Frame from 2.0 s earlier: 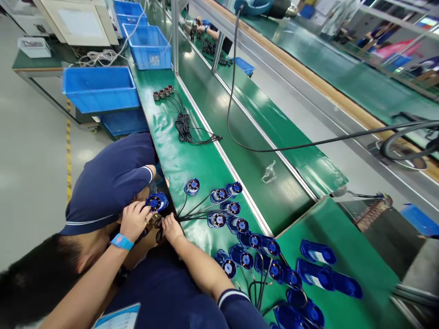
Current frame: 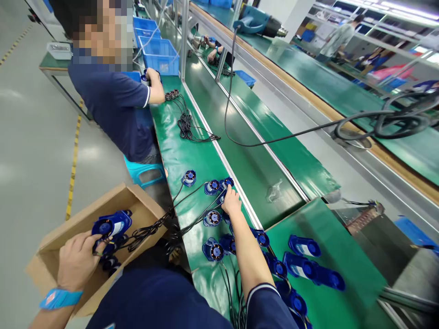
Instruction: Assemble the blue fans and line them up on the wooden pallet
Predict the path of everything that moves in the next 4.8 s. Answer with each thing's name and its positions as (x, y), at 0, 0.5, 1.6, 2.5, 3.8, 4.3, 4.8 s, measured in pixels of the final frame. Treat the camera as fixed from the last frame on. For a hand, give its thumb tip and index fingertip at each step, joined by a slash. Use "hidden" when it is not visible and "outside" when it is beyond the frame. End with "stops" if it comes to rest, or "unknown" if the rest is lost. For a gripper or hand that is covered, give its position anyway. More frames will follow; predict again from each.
pair of blue fans with black cords: (112, 226) (118, 218) (56, 317) hidden hidden hidden hidden
pair of blue fans with black cords: (225, 189) (226, 187) (147, 276) hidden hidden hidden hidden
left hand: (103, 238)/(99, 237) (111, 225)/(108, 225) outside unknown
right hand: (222, 202)/(229, 184) (225, 192)/(228, 190) (165, 293)/(159, 290) unknown

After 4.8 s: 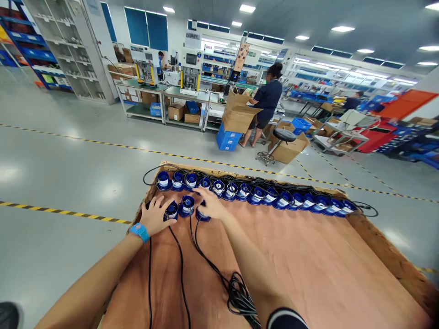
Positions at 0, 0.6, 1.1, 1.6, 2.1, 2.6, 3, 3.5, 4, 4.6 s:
left hand: (172, 217)/(173, 199) (153, 207)/(158, 193) (151, 212)/(154, 195) (163, 204)/(165, 193) (185, 206)/(185, 198) (219, 238)/(228, 218) unknown
right hand: (201, 208)/(192, 191) (208, 207)/(202, 196) (204, 222)/(204, 206) (201, 222)/(204, 208) (211, 234)/(218, 211) (233, 325)/(242, 290) outside unknown

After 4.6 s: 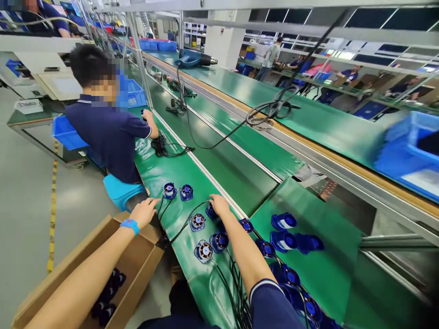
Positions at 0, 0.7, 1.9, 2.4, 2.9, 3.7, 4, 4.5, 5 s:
pair of blue fans with black cords: (178, 192) (192, 197) (177, 190) (177, 190) (182, 199) outside hidden hidden hidden
pair of blue fans with black cords: (205, 217) (208, 218) (203, 209) (199, 196) (202, 206) outside hidden hidden hidden
left hand: (154, 209)/(161, 200) (176, 195)/(190, 186) (199, 209)/(205, 199) (164, 194)/(174, 190) (178, 203)/(179, 204) outside unknown
right hand: (210, 200)/(208, 196) (206, 221)/(203, 210) (202, 215)/(205, 205) (196, 210)/(202, 205) (198, 209)/(200, 209) outside unknown

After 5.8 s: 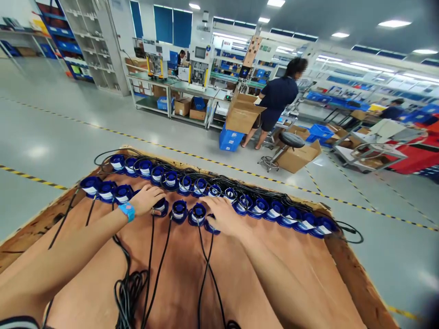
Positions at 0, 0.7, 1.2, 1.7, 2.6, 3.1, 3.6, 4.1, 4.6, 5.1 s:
left hand: (160, 211)/(166, 196) (155, 199)/(170, 192) (192, 218)/(205, 210) (191, 247)/(198, 235) outside unknown
right hand: (204, 219)/(197, 198) (204, 212)/(199, 195) (212, 232)/(214, 212) (231, 266)/(234, 245) outside outside unknown

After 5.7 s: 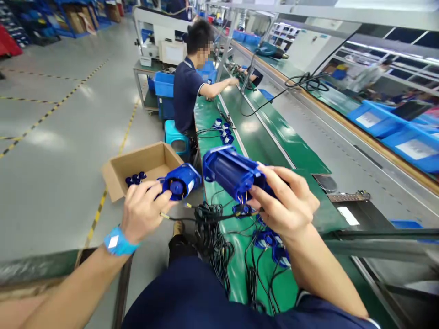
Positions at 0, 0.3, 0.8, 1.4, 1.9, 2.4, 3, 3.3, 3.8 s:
pair of blue fans with black cords: (180, 184) (194, 184) (188, 170) (208, 147) (219, 144) (221, 152) (212, 154) (204, 153) (205, 153)
bunch of blue fans with black cords: (235, 173) (250, 169) (243, 183) (240, 165) (233, 159) (234, 168) stops
pair of blue fans with black cords: hidden hidden hidden hidden (241, 193) (241, 193) (237, 202) (237, 200) (242, 200)
left hand: (173, 198)/(171, 194) (191, 195)/(184, 192) (187, 179)/(182, 178) (204, 153)/(200, 152) (217, 147)/(213, 146) (220, 154)/(215, 153) (211, 156)/(206, 156) (204, 156)/(199, 155) (204, 155)/(200, 155)
right hand: (246, 198)/(246, 189) (255, 184)/(261, 181) (249, 194)/(250, 193) (244, 173)/(245, 173) (232, 160)/(233, 159) (212, 193)/(213, 195) (222, 207)/(223, 201) (226, 201)/(224, 198) (243, 194)/(248, 183)

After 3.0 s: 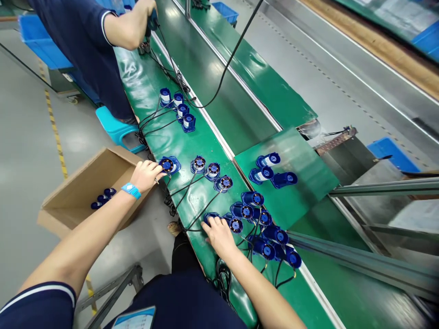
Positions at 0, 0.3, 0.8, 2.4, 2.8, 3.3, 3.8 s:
pair of blue fans with black cords: (168, 166) (155, 171) (152, 174) hidden hidden hidden hidden
pair of blue fans with black cords: (221, 221) (220, 217) (227, 214) hidden hidden hidden hidden
left hand: (166, 175)/(160, 173) (155, 180)/(150, 178) (154, 182)/(150, 181) unknown
right hand: (205, 236)/(204, 226) (208, 225)/(204, 221) (226, 206)/(228, 189) unknown

